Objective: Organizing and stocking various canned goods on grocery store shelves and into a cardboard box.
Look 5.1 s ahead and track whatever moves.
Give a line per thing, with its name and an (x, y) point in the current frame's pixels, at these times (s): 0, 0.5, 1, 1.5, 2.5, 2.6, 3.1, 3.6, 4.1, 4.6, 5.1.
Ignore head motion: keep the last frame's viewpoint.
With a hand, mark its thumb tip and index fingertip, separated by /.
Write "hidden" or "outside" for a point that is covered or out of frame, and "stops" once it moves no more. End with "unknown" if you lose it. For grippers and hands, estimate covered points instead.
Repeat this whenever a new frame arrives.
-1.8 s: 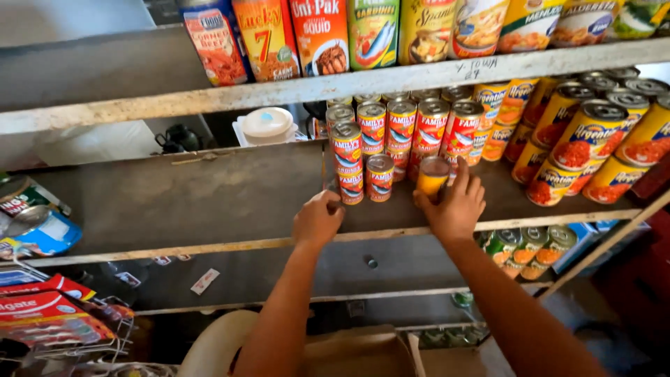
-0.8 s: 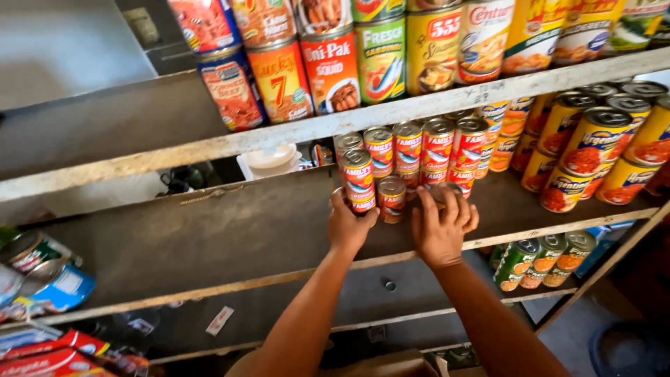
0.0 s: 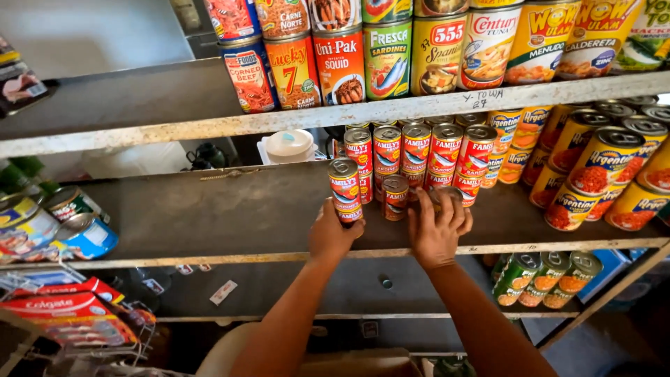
red Family's sardine can: (344, 182) (344, 179) (341, 170) (317, 170) (267, 171) (267, 170) (253, 171) (241, 169) (241, 168) (251, 173) (302, 222)
red Family's sardine can: (350, 212) (349, 210) (343, 203) (312, 199) (268, 203) (269, 200) (258, 203) (247, 203) (248, 200) (255, 205) (298, 256)
left hand: (364, 220)/(339, 204) (361, 222)/(336, 199) (356, 213)/(336, 190) (322, 210)/(308, 186) (290, 210)/(273, 185) (292, 209)/(271, 183) (272, 210)/(260, 187) (263, 209)/(250, 186) (264, 205)/(253, 186) (275, 207)/(256, 183) (318, 270)/(303, 234)
right hand: (410, 210)/(420, 191) (406, 206)/(416, 186) (358, 209)/(378, 179) (314, 200)/(338, 176) (260, 193)/(279, 166) (261, 194)/(280, 166) (245, 197)/(271, 167) (232, 194)/(259, 166) (235, 194)/(261, 165) (241, 191)/(266, 160) (299, 247)/(310, 207)

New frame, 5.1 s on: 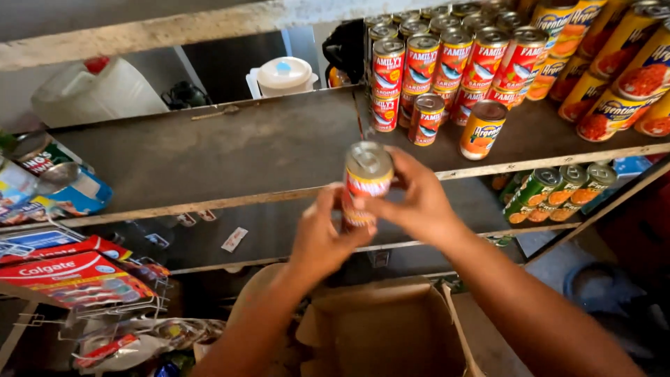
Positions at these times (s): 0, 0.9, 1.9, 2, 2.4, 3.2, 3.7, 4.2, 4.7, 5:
red Family's sardine can: (367, 176) (400, 334) (365, 310) (364, 307) (356, 316) stops
red Family's sardine can: (358, 215) (360, 347) (352, 316) (352, 315) (339, 320) stops
red Family's sardine can: (387, 67) (387, 67) (387, 67) (387, 67) (387, 67) (387, 67) (387, 67) (388, 71) (381, 91) (381, 93)
red Family's sardine can: (384, 111) (384, 111) (384, 111) (384, 111) (384, 111) (384, 111) (384, 111) (386, 109) (381, 130) (378, 132)
left hand: (373, 227)/(349, 189) (365, 349)/(346, 332) (352, 320)/(342, 308) (354, 319)/(345, 306) (364, 326)/(358, 311) (406, 170)/(407, 160) (401, 132)/(380, 109) (400, 117)/(376, 96) (396, 139)/(373, 119) (399, 137)/(371, 115)
right hand: (358, 204)/(361, 158) (397, 352)/(400, 323) (368, 318)/(373, 294) (365, 318)/(371, 292) (378, 322)/(381, 301) (415, 169)/(423, 157) (414, 133)/(448, 89) (416, 133)/(453, 96) (412, 135)/(447, 100) (404, 133)/(444, 92)

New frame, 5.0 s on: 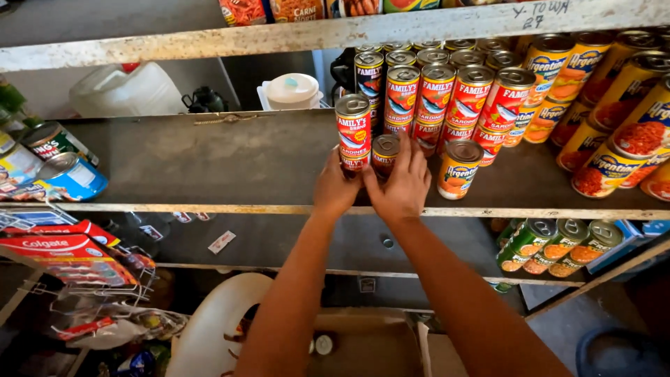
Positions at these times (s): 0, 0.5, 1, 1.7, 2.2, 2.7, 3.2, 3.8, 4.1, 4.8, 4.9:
red Family's sardine can: (354, 124) (344, 137) (318, 237) (323, 374) (317, 361) hidden hidden hidden hidden hidden hidden
red Family's sardine can: (355, 161) (337, 171) (313, 268) (303, 373) (297, 365) hidden hidden hidden hidden hidden hidden
red Family's sardine can: (401, 94) (401, 94) (401, 94) (401, 94) (401, 94) (401, 94) (401, 94) (391, 91) (387, 90) (360, 124) (358, 126)
red Family's sardine can: (397, 128) (397, 128) (397, 128) (397, 128) (397, 128) (397, 128) (397, 128) (391, 125) (388, 127) (364, 166) (361, 169)
left hand: (366, 169)/(343, 145) (353, 176)/(335, 150) (332, 290)/(323, 253) outside/(299, 364) (303, 369)/(305, 360) (311, 297)/(314, 292) (354, 146)/(352, 130) (398, 118)/(386, 98) (391, 123)/(382, 104) (366, 159)/(353, 139) (366, 159)/(355, 136)
right hand: (367, 167)/(409, 131) (332, 150)/(367, 97) (343, 263)/(363, 207) outside/(335, 370) (328, 369)/(328, 362) (323, 296)/(322, 284) (375, 171)/(393, 138) (371, 171)/(403, 138) (371, 175)/(405, 139) (373, 177)/(411, 143) (372, 177)/(408, 145)

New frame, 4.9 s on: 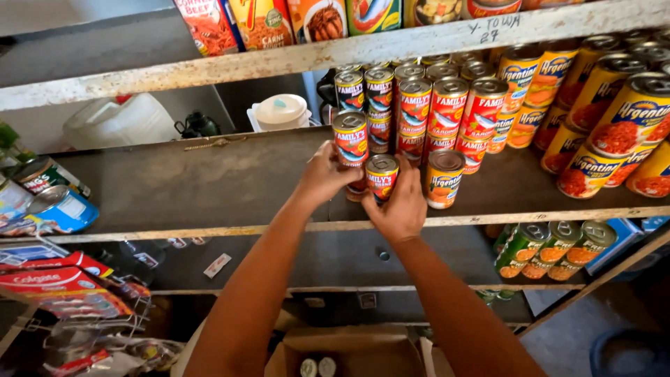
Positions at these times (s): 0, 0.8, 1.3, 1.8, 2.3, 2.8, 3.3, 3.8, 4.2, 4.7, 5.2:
small orange Argentina can: (444, 179) (444, 179) (444, 179) (444, 179) (444, 179) (444, 179) (444, 179) (444, 179) (444, 179) (444, 179) (502, 173)
red Family's sardine can: (381, 177) (375, 202) (375, 370) outside (389, 374) (384, 364) outside stops
red Family's sardine can: (351, 138) (298, 172) (343, 345) (377, 369) (384, 362) (359, 371) outside hidden hidden hidden hidden
red Family's sardine can: (356, 182) (325, 218) (343, 369) outside (375, 366) (364, 370) stops
left hand: (360, 171)/(348, 149) (332, 209)/(313, 183) (357, 370)/(342, 345) outside/(363, 365) (381, 371)/(365, 350) outside/(350, 369) outside/(362, 372) outside/(356, 370) outside/(358, 353) (397, 269)/(395, 247) (456, 210)/(445, 181)
right hand: (368, 190)/(402, 154) (366, 217)/(392, 176) outside/(366, 348) outside/(401, 363) (392, 375)/(403, 354) (379, 368)/(383, 345) outside/(379, 361) outside/(366, 371) (367, 370)/(367, 354) (445, 213)/(480, 193) (481, 183)/(528, 152)

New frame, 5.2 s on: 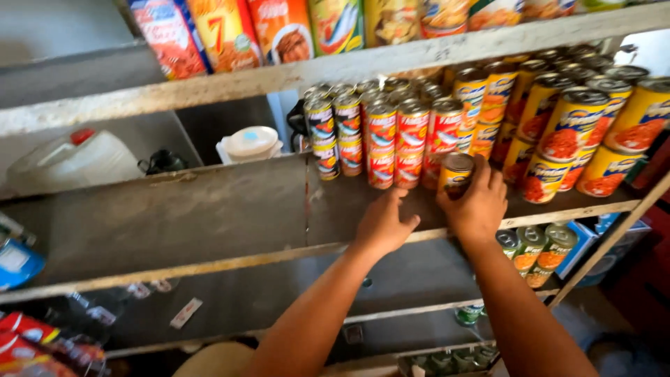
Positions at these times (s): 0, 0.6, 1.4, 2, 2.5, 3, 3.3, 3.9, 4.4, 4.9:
small orange Argentina can: (454, 177) (496, 165) stops
red Family's sardine can: (381, 126) (381, 126) (383, 122) (378, 196) outside outside outside hidden hidden hidden
red Family's sardine can: (381, 168) (379, 161) (384, 171) (350, 246) outside outside outside hidden hidden hidden
red Family's sardine can: (408, 168) (408, 168) (408, 168) (408, 168) (408, 168) (408, 168) (408, 168) (408, 168) (408, 168) (429, 126)
left hand: (417, 219)/(403, 191) (394, 173)/(368, 151) (394, 174)/(362, 144) (363, 264)/(334, 221) outside outside outside outside (423, 217)/(417, 186) (444, 134)/(407, 107)
right hand: (437, 190)/(476, 155) (395, 189)/(399, 166) (384, 165)/(411, 110) (355, 224)/(387, 159) outside/(384, 358) outside outside outside/(369, 361) (438, 186)/(441, 169) (449, 154)/(453, 135)

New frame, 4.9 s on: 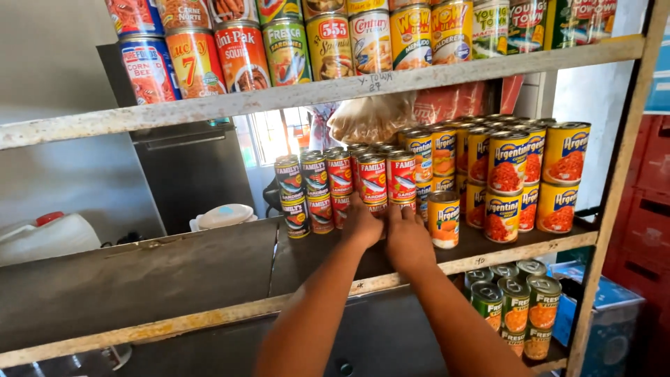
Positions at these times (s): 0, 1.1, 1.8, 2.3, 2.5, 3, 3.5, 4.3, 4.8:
red Family's sardine can: (373, 177) (386, 201) (311, 307) outside outside outside outside hidden hidden
red Family's sardine can: (376, 208) (382, 252) (280, 373) outside outside outside outside hidden hidden
left hand: (388, 214)/(355, 192) (388, 250)/(363, 208) outside/(268, 319) outside outside outside outside outside (392, 268)/(364, 223)
right hand: (392, 231)/(394, 213) (364, 227)/(385, 204) (284, 363)/(292, 325) outside outside outside outside outside (393, 232)/(402, 225)

